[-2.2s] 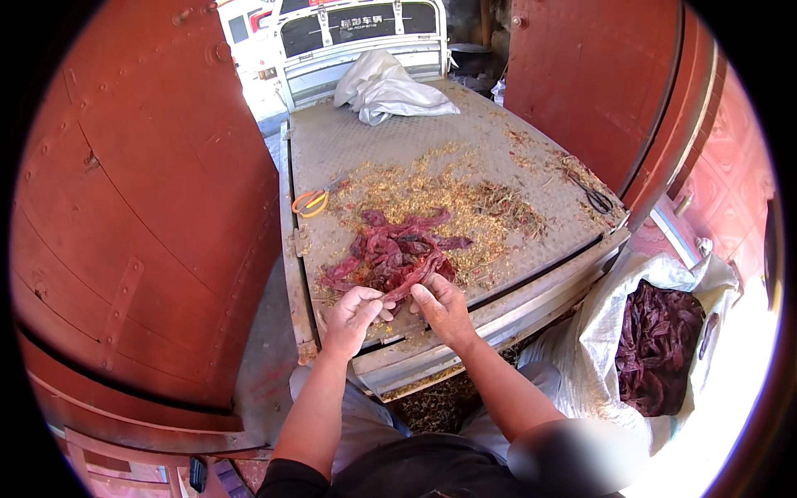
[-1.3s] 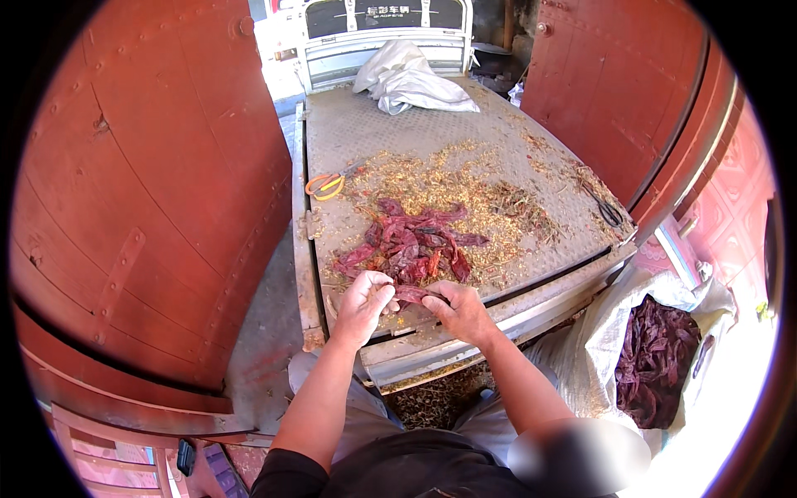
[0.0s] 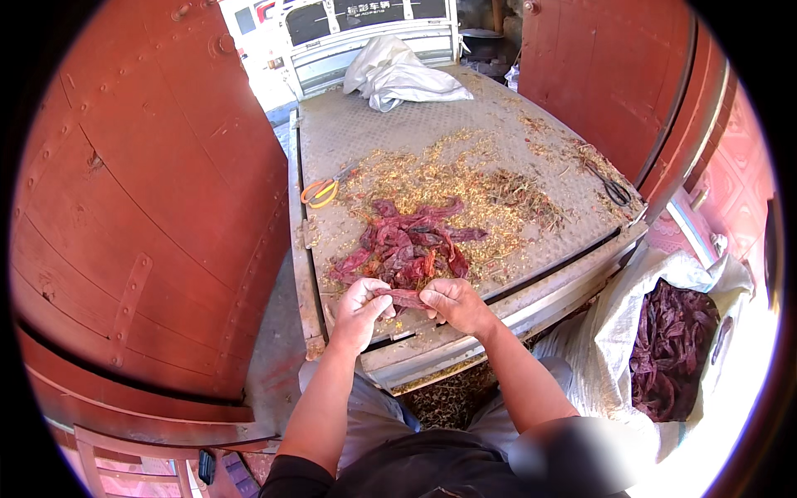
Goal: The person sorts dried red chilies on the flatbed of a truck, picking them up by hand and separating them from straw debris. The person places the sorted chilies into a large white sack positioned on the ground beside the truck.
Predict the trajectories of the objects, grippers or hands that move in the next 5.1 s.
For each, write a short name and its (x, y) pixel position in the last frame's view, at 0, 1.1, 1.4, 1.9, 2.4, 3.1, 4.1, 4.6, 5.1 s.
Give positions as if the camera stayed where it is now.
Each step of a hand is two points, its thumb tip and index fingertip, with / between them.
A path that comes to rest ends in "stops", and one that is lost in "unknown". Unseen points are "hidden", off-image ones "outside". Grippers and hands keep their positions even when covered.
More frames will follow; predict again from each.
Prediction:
long dried red chili: (403, 298) (402, 302) (401, 302) (407, 303) (402, 295) (397, 288) (399, 289) (398, 290) (405, 277)
left hand: (386, 299)/(384, 286) (390, 302)/(384, 282) (385, 304)/(383, 287) (384, 298)/(382, 290) (370, 291)/(366, 281) (369, 291)/(364, 279) (367, 286)/(367, 279) (367, 285)/(366, 273) (379, 293)/(377, 271)
right hand: (420, 296)/(425, 312) (414, 306)/(412, 308) (413, 300)/(410, 307) (417, 306)/(417, 314) (426, 292)/(421, 297) (429, 280)/(424, 289) (429, 287)/(426, 287) (428, 288)/(425, 286) (439, 279)/(435, 277)

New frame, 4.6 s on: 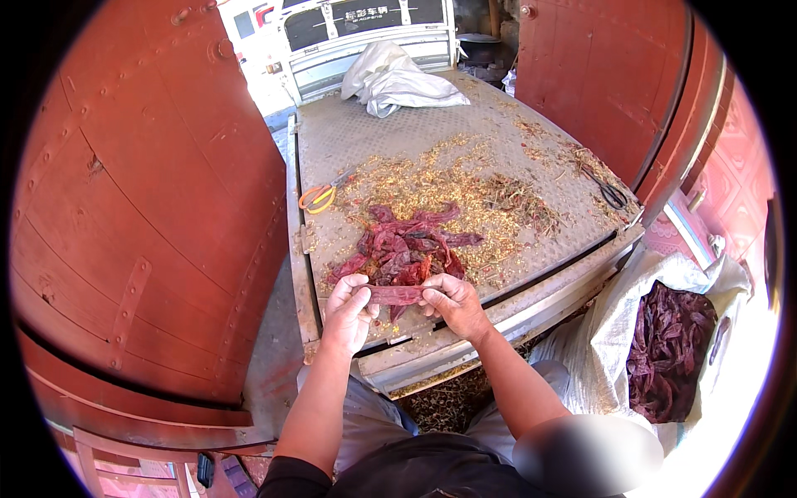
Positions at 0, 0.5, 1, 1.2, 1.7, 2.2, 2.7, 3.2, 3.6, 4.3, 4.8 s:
long dried red chili: (395, 295) (401, 282) (392, 288) (393, 285) (393, 285) (392, 286) (378, 270) (664, 242) (686, 328) stops
small dark red dried chili: (396, 312) (396, 312) (396, 312) (396, 312) (396, 312) (396, 312) (396, 312) (396, 312) (396, 312) (388, 296) (393, 312)
left hand: (364, 290)/(362, 278) (376, 298)/(374, 276) (375, 301)/(369, 275) (378, 301)/(371, 272) (374, 297)/(369, 275) (371, 297)/(366, 275) (353, 291)/(349, 267) (347, 282)/(350, 265) (359, 287)/(358, 271) (378, 297)/(375, 281) (385, 314)/(380, 303)
right hand: (424, 293)/(421, 291) (435, 284)/(431, 282) (426, 291)/(419, 283) (428, 291)/(424, 286) (428, 291)/(423, 279) (425, 293)/(418, 282) (415, 283)/(412, 280) (661, 285)/(657, 271) (503, 299)/(493, 301) (467, 323)/(460, 329) (424, 317)/(415, 318)

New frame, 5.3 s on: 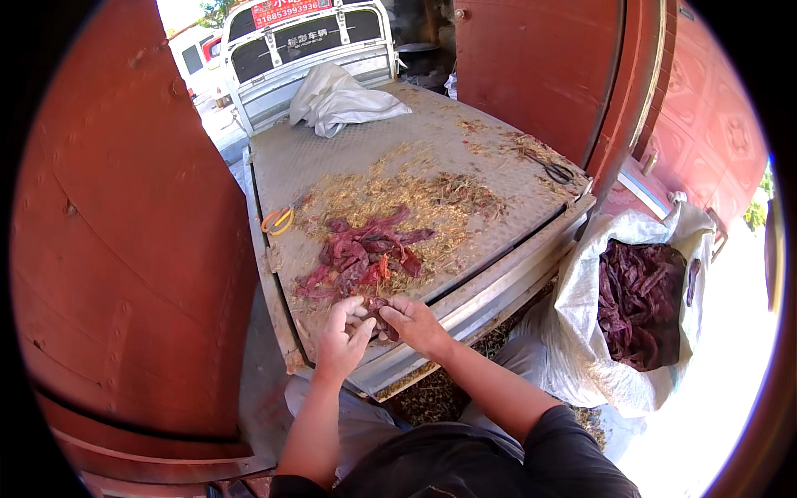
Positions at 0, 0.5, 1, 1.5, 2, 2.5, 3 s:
small dark red dried chili: (377, 315) (366, 298) (364, 294) (360, 299) (356, 301) stops
left hand: (371, 327)/(364, 308) (358, 309)/(354, 296) (349, 311)/(349, 301) (356, 314)/(355, 304) (360, 316)/(356, 295) (359, 320)/(356, 300) (366, 323)/(362, 302)
right hand: (380, 311)/(382, 325) (382, 301)/(381, 305) (380, 292)/(390, 307) (377, 301)/(374, 304) stops

